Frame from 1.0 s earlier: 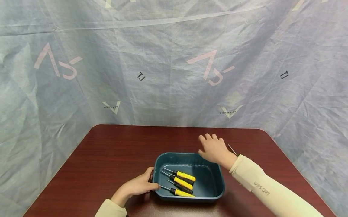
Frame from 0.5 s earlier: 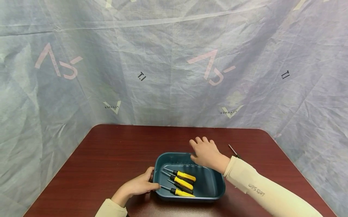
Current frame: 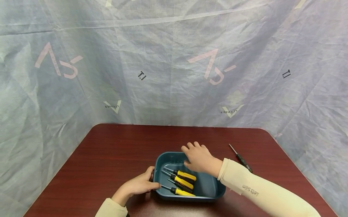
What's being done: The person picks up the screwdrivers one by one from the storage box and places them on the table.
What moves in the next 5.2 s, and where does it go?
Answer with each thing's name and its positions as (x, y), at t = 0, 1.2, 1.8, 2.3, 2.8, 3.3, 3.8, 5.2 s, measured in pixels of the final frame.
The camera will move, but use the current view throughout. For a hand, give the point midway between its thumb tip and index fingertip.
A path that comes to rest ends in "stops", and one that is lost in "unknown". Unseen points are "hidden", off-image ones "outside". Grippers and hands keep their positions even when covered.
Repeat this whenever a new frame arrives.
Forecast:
yellow-handled screwdriver: (181, 174) (181, 174) (180, 173) (180, 171) (180, 170) (180, 171) (180, 168) (184, 160)
right hand: (184, 158) (180, 170) (179, 171) (180, 172) (181, 174) (179, 173) (179, 169) (184, 161)

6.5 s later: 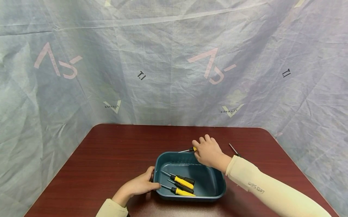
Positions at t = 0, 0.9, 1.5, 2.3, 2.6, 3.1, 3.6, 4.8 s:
yellow-handled screwdriver: (195, 149) (206, 142) (212, 138) (223, 134) (226, 134) (232, 135) (238, 140) (245, 151)
right hand: (197, 150) (207, 143) (214, 140) (225, 135) (227, 133) (233, 135) (239, 140) (247, 152)

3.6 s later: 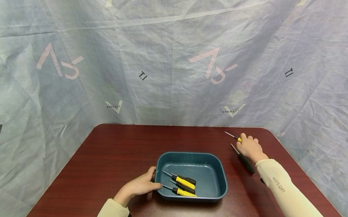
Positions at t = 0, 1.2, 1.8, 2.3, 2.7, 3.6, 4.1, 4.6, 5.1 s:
yellow-handled screwdriver: (240, 140) (246, 152) (247, 154) stops
right hand: (241, 140) (249, 152) (250, 154) (250, 155) (250, 155) (245, 148) (237, 142) (227, 138) (215, 138)

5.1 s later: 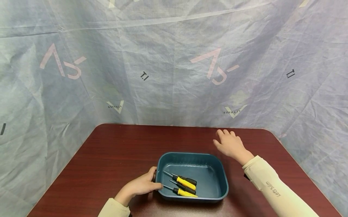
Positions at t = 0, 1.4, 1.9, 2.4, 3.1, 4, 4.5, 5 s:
right hand: (216, 139) (190, 147) (184, 152) (180, 159) (180, 168) (184, 178) (185, 180) (185, 181)

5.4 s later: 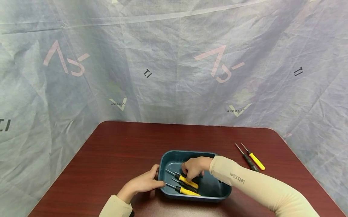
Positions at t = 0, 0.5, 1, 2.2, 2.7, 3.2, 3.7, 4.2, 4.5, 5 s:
black-handled screwdriver: (189, 177) (189, 177) (189, 177) (188, 176) (188, 172) (189, 167) (188, 163) (188, 159) (189, 155) (195, 148)
right hand: (188, 180) (187, 180) (187, 180) (187, 178) (185, 173) (183, 167) (183, 164) (186, 160) (188, 156) (195, 150)

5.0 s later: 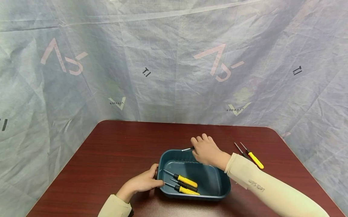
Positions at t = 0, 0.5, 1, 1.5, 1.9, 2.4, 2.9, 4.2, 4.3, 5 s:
black-handled screwdriver: (195, 148) (202, 143) (211, 139) (221, 135) (229, 135) (237, 136) (245, 136) (257, 146) (257, 148) (257, 151)
right hand: (194, 149) (202, 145) (211, 141) (222, 137) (229, 136) (237, 136) (245, 136) (259, 146) (259, 147) (260, 152)

